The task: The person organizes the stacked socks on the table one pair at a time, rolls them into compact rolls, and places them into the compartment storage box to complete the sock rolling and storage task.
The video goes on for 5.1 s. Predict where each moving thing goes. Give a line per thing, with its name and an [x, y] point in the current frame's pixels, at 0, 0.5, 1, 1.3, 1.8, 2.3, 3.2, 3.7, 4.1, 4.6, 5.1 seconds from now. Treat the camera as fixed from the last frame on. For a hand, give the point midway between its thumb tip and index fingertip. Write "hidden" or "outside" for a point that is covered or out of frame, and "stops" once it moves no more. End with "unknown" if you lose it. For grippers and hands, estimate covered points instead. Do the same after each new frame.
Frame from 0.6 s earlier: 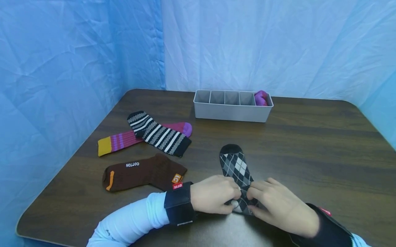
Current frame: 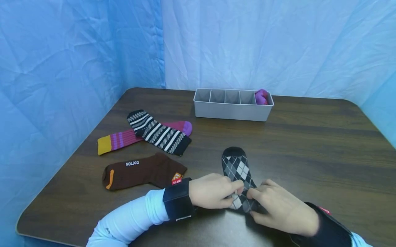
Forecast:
black and grey argyle socks: [239, 178] [242, 176] [241, 178] [241, 179] [243, 179] [244, 187] [241, 184] [241, 179] [240, 188] stops
right hand: [248, 206] [247, 202] [247, 197] [245, 204] [248, 205] [250, 211] [244, 201] [240, 200] [241, 200] [244, 196] [247, 190]

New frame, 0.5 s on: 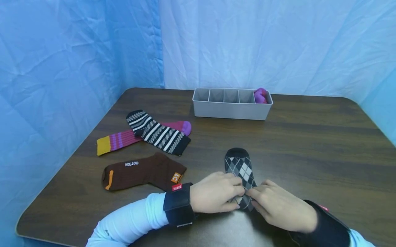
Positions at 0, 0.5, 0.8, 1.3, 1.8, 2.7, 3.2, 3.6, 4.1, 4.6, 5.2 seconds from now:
black and grey argyle socks: [241, 175] [241, 177] [241, 178] [242, 179] [243, 186] [241, 183] [240, 178] [239, 187] stops
left hand: [237, 199] [237, 194] [235, 195] [233, 197] [229, 200] [228, 201] [231, 191] [227, 190] [232, 193] [229, 191] [231, 186]
right hand: [247, 201] [246, 196] [244, 204] [247, 204] [250, 211] [243, 200] [239, 199] [240, 200] [244, 195] [247, 189] [245, 193]

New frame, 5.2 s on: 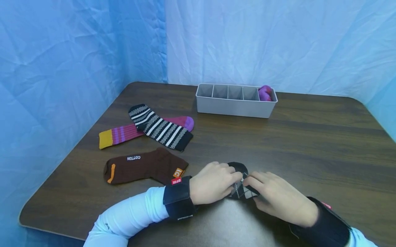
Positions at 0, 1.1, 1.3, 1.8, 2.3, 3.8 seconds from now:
black and grey argyle socks: [240, 185] [243, 190] [243, 194] [242, 194] [247, 194] [231, 181]
left hand: [234, 183] [233, 189] [234, 191] [233, 190] [239, 189] [230, 172]
right hand: [248, 191] [245, 196] [247, 197] [245, 197] [246, 193] [239, 182]

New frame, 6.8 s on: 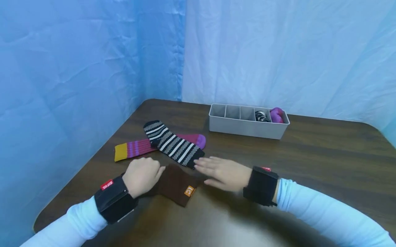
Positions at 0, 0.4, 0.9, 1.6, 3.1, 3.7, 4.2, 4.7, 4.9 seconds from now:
brown cotton socks: [168, 181] [167, 183] [239, 205] [252, 170] [253, 169] [251, 176] stops
left hand: [159, 172] [153, 189] [214, 199] [243, 151] [246, 205] [241, 208] [243, 202] [239, 203] [239, 205]
right hand: [199, 173] [197, 200] unknown

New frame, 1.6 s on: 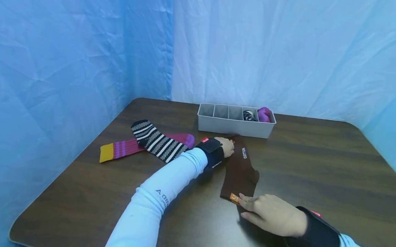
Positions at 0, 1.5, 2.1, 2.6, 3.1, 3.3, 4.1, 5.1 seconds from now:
brown cotton socks: [240, 169] [240, 168] [238, 175] [238, 174] [236, 176] [235, 175] [233, 181] [234, 178]
left hand: [232, 150] [232, 204] [227, 207] [230, 201] stops
right hand: [236, 209] [248, 206] [247, 217] [246, 208] [244, 206] [245, 208] stops

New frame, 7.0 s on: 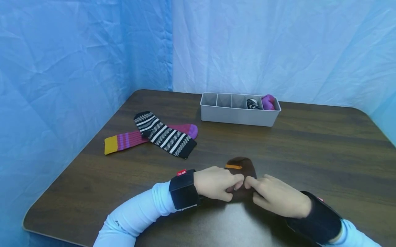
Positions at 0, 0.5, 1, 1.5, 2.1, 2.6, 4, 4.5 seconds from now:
brown cotton socks: [241, 178] [242, 180] [246, 180] [246, 180] [244, 187] [245, 186] [232, 189] [233, 187]
left hand: [231, 192] [231, 193] [234, 190] [234, 190] [233, 186] [233, 189] [227, 181] [227, 177]
right hand: [248, 192] [251, 190] [249, 195] [251, 192] [249, 186] [249, 191] [238, 191] [237, 186]

